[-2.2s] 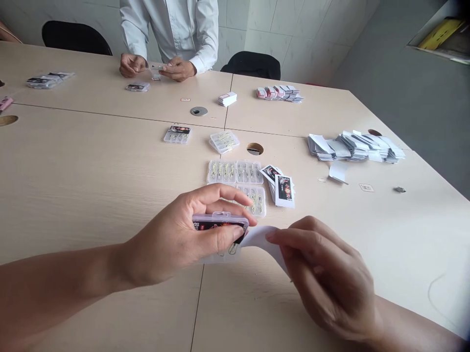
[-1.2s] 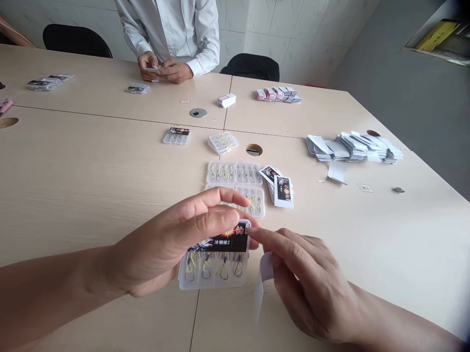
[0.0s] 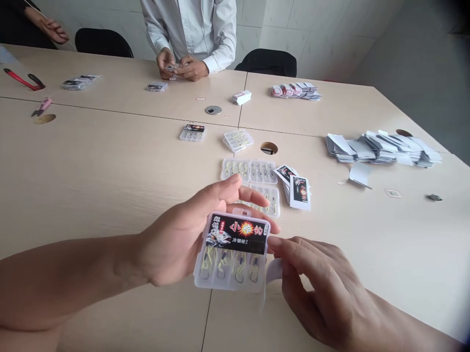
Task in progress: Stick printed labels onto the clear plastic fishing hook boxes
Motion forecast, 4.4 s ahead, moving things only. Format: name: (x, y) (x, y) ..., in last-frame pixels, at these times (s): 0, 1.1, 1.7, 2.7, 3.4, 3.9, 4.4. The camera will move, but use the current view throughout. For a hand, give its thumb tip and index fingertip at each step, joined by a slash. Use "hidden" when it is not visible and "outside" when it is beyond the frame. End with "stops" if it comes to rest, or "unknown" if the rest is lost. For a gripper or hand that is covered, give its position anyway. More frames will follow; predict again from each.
clear hook box with black label: (232, 252) (233, 245) (230, 220) (180, 250) (186, 291) (198, 290) (234, 292)
white label backing paper: (272, 275) (266, 274) (273, 258) (378, 159) (360, 173) stops
left hand: (243, 174)/(265, 206) (243, 170)/(262, 202) (238, 168)/(252, 188) (198, 210)/(209, 206) (203, 240)/(213, 237) (201, 225)/(223, 236) (224, 206)/(266, 229)
right hand: (294, 268)/(269, 249) (288, 262)/(262, 239) (293, 247)/(275, 245) (381, 158)/(383, 155) (365, 165)/(375, 157) (231, 332)/(239, 237) (234, 337)/(251, 241)

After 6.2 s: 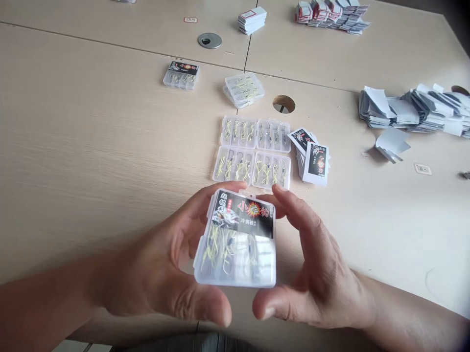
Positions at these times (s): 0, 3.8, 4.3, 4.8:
clear hook box with black label: (237, 240) (238, 296) (241, 315) (240, 320)
right hand: (259, 319)/(280, 184) (268, 256)/(256, 249) (269, 262)/(259, 258) (273, 258)/(262, 263)

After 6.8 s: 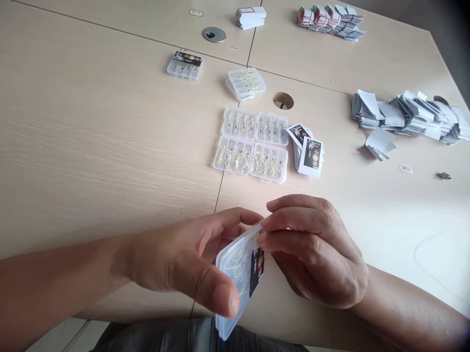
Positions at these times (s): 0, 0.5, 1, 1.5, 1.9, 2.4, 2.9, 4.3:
clear hook box with black label: (241, 277) (241, 278) (238, 278) (238, 280) (237, 280) (202, 170) (175, 133) (183, 57)
right hand: (274, 239)/(259, 243) (268, 232)/(263, 219) (279, 232)/(256, 236) (280, 231)/(262, 232) (277, 231)/(254, 228) (298, 237)/(291, 238) (291, 238)/(276, 230) (274, 227)/(249, 225)

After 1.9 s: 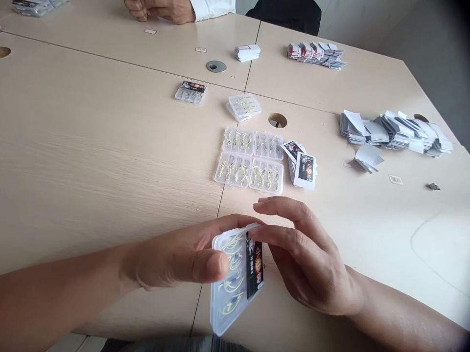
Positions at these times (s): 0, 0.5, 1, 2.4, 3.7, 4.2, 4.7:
clear hook box with black label: (237, 278) (208, 184) (182, 148) (192, 82) (198, 60) stops
clear unlabeled hook box: (245, 105) (245, 105) (245, 105) (245, 105) (246, 99) (247, 95) (267, 220)
left hand: (241, 264)/(283, 244) (197, 149)/(227, 169) (174, 126)/(170, 119) (195, 94)/(185, 77) (246, 114)/(246, 74) (247, 105)/(243, 68) (243, 236)/(289, 195)
right hand: (274, 239)/(253, 235) (293, 244)/(282, 242) (286, 245)/(271, 236) (272, 235)/(248, 233) (270, 212)/(251, 209) (279, 201)/(263, 195) (309, 161)/(313, 155)

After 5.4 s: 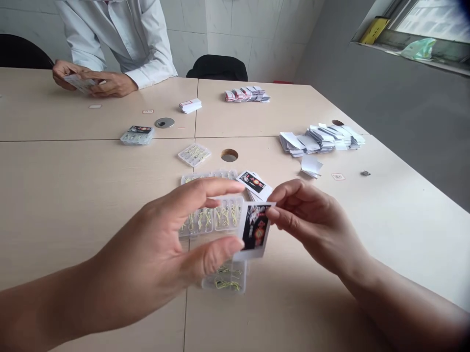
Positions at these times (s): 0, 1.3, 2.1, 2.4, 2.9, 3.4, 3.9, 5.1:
black printed label on white backing: (254, 230) (246, 243) (258, 258) (250, 234) (237, 238) (236, 240) (237, 241) (241, 248)
left hand: (235, 240)/(244, 193) (235, 242)/(233, 249) (236, 257)/(236, 276) (230, 251)/(236, 261) (230, 263)/(249, 264) (235, 269)/(246, 273) (232, 260)/(236, 279) (242, 261)/(236, 269)
right hand: (263, 207)/(270, 209) (253, 243)/(260, 252) (254, 234)/(259, 227) (253, 252)/(253, 251) (246, 261)/(244, 256) (254, 257)/(246, 263) (252, 259)/(251, 268) (252, 257)/(256, 269)

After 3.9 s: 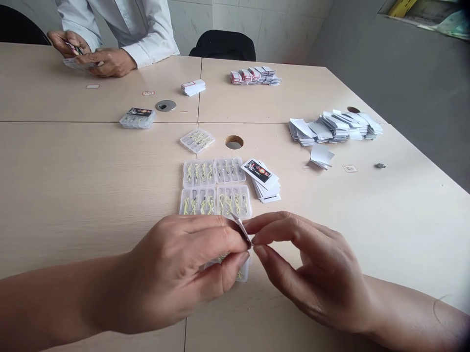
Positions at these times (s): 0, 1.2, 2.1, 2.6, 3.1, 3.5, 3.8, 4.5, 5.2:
clear unlabeled hook box: (238, 268) (238, 268) (238, 268) (238, 268) (238, 268) (238, 268) (238, 268) (229, 255) (220, 207)
black printed label on white backing: (241, 231) (245, 239) (250, 277) (258, 276) (253, 268) (250, 256) (250, 239) (267, 208) (267, 259)
left hand: (236, 250)/(240, 270) (247, 252)/(241, 259) (238, 244)/(233, 255) (239, 235)/(240, 248) (234, 221)/(229, 238) (242, 220)/(243, 221) (249, 239)/(252, 218) (225, 288)/(230, 228) (223, 238)/(222, 175)
right hand: (257, 249)/(257, 259) (259, 248)/(263, 261) (262, 240)/(256, 225) (265, 243)/(266, 252) (255, 246)/(258, 191) (255, 237)/(248, 218) (255, 224)/(257, 220) (269, 188)/(273, 190) (270, 230)/(270, 228)

